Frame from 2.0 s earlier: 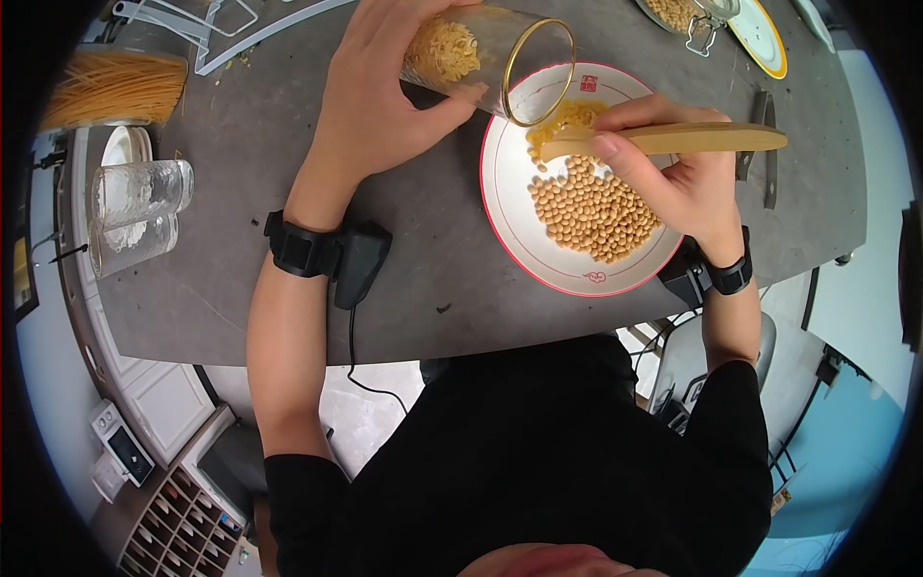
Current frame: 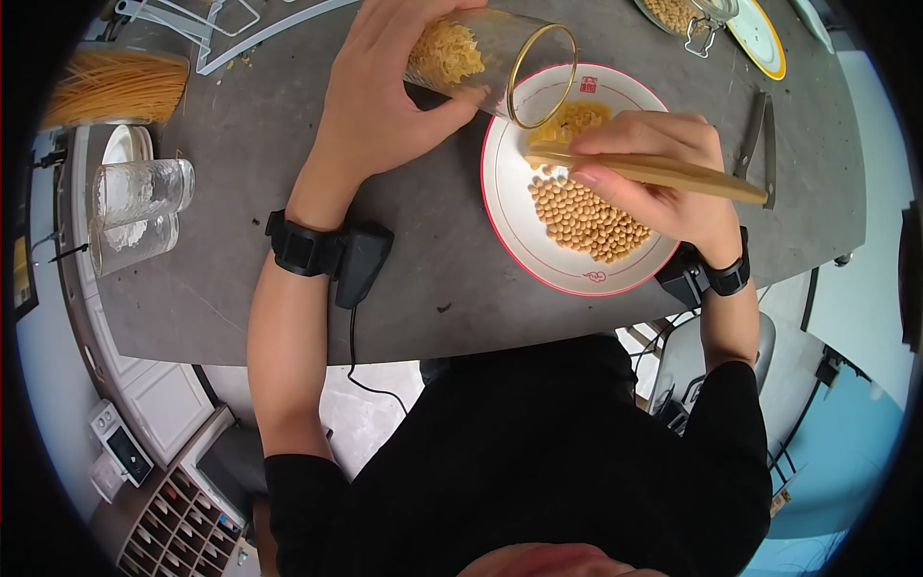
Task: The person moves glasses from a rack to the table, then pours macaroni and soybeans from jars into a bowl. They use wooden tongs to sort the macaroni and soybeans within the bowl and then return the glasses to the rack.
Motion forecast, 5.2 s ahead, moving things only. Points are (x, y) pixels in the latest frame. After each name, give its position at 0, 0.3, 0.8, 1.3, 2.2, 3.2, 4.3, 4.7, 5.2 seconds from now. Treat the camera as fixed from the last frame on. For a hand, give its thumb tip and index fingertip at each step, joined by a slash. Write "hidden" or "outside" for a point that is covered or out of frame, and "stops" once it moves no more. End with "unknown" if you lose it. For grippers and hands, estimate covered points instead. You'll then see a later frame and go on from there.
wooden tongs: (649, 170) (681, 169) (673, 141) (665, 158) (723, 188) (709, 183) (691, 160) (736, 131) (690, 117)
right hand: (577, 176)/(583, 153) (609, 173)/(612, 148) (608, 135)/(609, 124) (602, 143)/(607, 132) (669, 189)/(678, 183) (656, 181)/(663, 177) (635, 167)/(644, 165) (695, 113)/(681, 108) (645, 105)/(639, 99)

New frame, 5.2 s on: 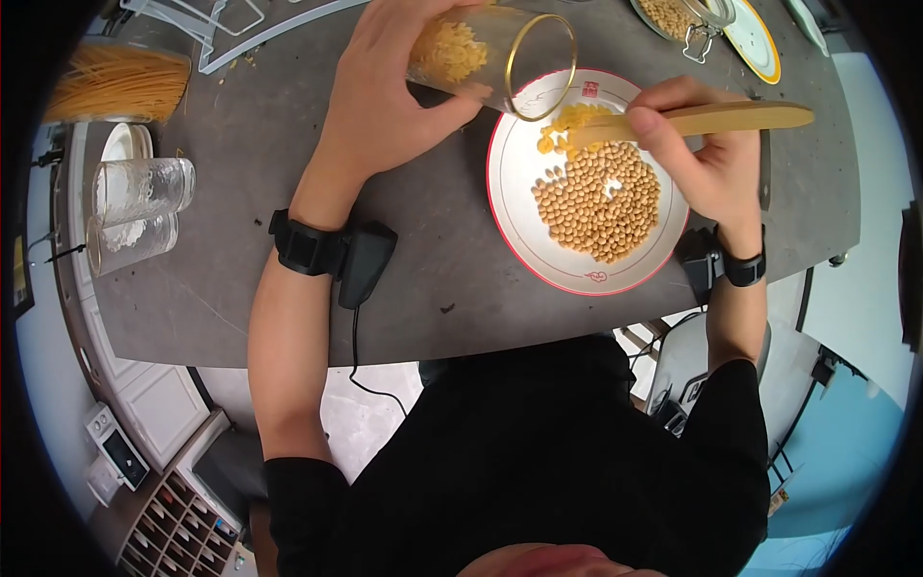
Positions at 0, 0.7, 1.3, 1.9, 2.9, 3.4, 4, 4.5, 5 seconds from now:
gold-rimmed drinking glass: (492, 56) (497, 67) (502, 72) stops
wooden tongs: (691, 123) (717, 140) (664, 147) (665, 167) (661, 164) (685, 145) (658, 154) (682, 148) (698, 113)
left hand: (479, 89)/(480, 2) (476, 90)/(492, 12) (478, 89)/(500, 16) (478, 89)/(502, 18) (477, 90)/(502, 20) (485, 94)/(493, 13) (480, 90)/(501, 16) stops
right hand: (647, 111)/(641, 105) (669, 123)/(663, 122) (596, 147)/(603, 142) (591, 162)/(607, 150) (595, 155)/(606, 149) (622, 136)/(624, 138) (622, 180)/(638, 184) (633, 172)/(638, 176) (688, 97)/(665, 85)

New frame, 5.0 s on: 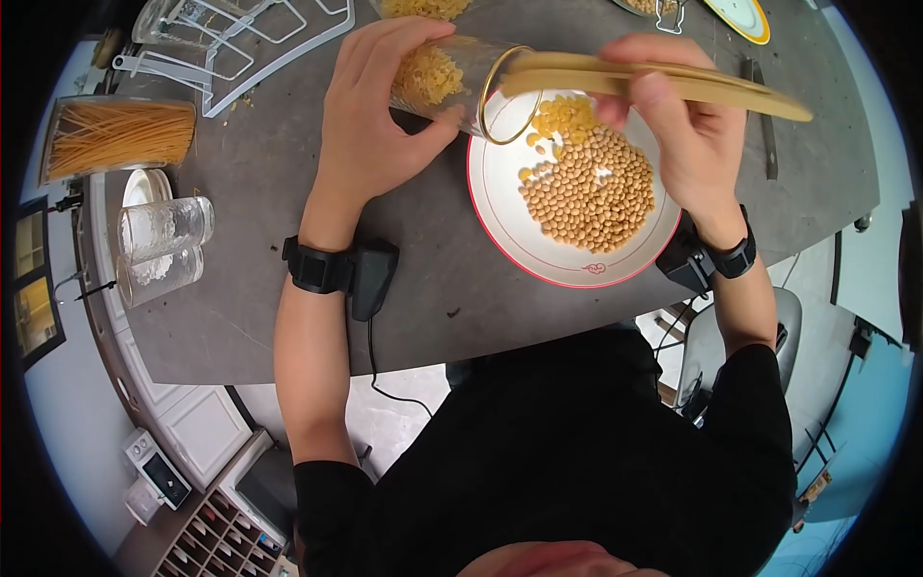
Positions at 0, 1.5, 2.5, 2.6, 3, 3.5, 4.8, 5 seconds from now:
wooden tongs: (655, 82) (665, 126) (641, 110) (640, 114) (685, 111) (642, 120) (649, 98) (640, 106)
right hand: (640, 68)/(616, 62) (614, 133)/(603, 121) (577, 123)/(595, 124) (576, 127)/(595, 128) (622, 102)/(619, 102) (582, 127)/(580, 113) (586, 106)/(591, 106) (576, 118)/(582, 114)

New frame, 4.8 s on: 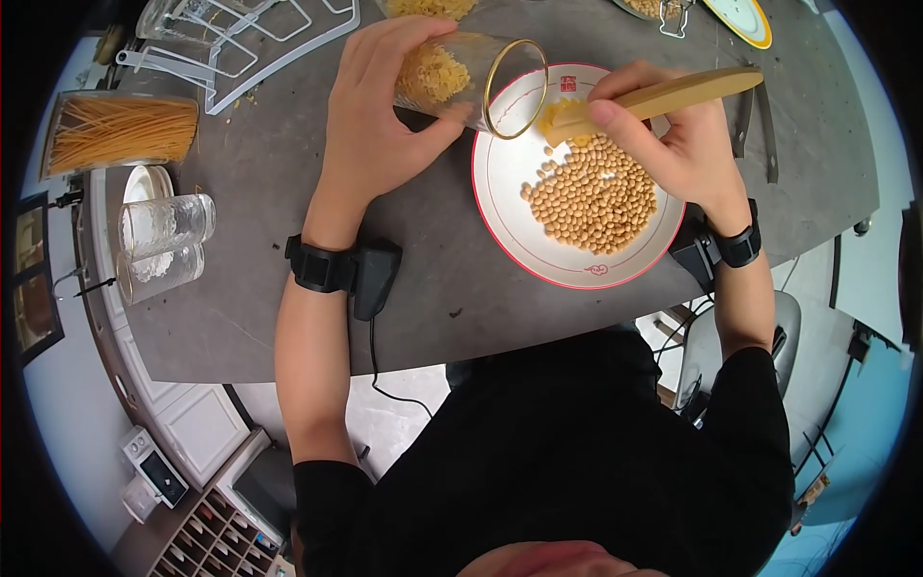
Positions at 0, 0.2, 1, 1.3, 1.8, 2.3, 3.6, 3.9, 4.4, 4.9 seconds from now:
wooden tongs: (653, 101) (645, 109) (699, 84) (674, 76) (658, 73) (662, 75) (653, 93) (663, 92) (671, 77) (646, 79)
right hand: (591, 108)/(597, 108) (581, 120)/(588, 117) (648, 68)/(638, 71) (617, 73)/(626, 77) (602, 76)/(615, 79) (609, 75)/(617, 78) (591, 95)/(601, 94) (605, 90)/(611, 89) (613, 70)/(612, 67) (579, 86)/(594, 78)

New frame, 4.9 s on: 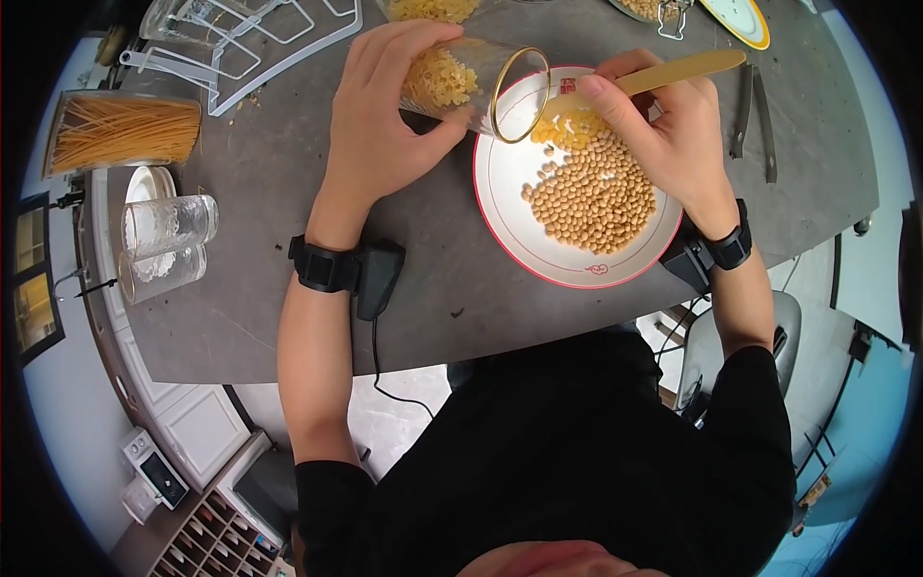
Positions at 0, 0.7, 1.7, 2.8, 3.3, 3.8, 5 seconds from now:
wooden tongs: (645, 81) (645, 86) (634, 129) (637, 90) (636, 100) (692, 115) (634, 132)
right hand: (579, 88)/(594, 80) (580, 93)/(590, 82) (569, 131)/(590, 132) (575, 102)/(585, 91) (571, 113)/(587, 102) (663, 101)/(652, 80) (568, 142)/(581, 144)

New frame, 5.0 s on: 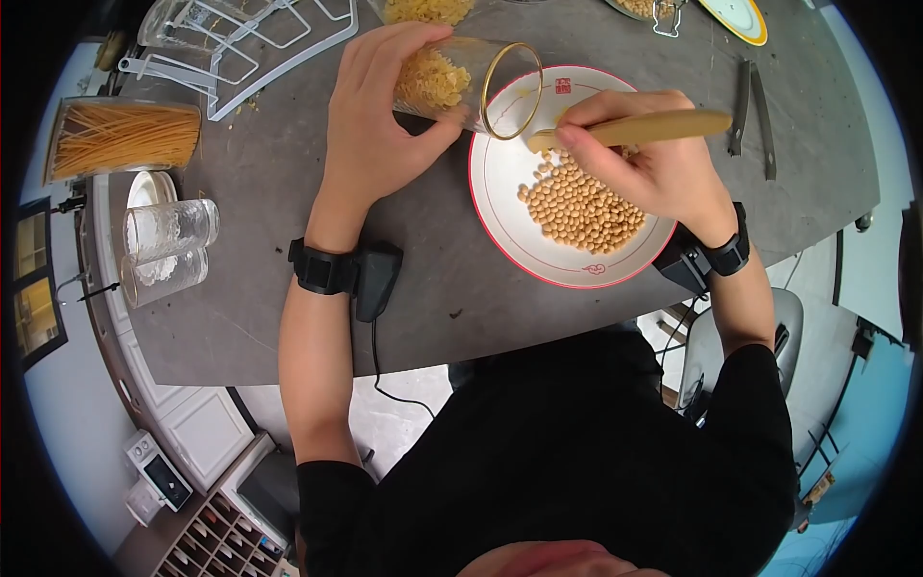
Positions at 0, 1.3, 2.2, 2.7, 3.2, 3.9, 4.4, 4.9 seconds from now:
wooden tongs: (629, 131) (634, 109) (632, 113) (626, 110) (627, 117) (631, 105) (629, 124) (678, 107)
right hand: (563, 142)/(576, 144) (568, 120)/(595, 122) (566, 123)/(592, 124) (556, 123)/(578, 115) (564, 127)/(587, 130) (568, 113)/(582, 111) (568, 129)/(584, 127) (613, 110)/(611, 108)

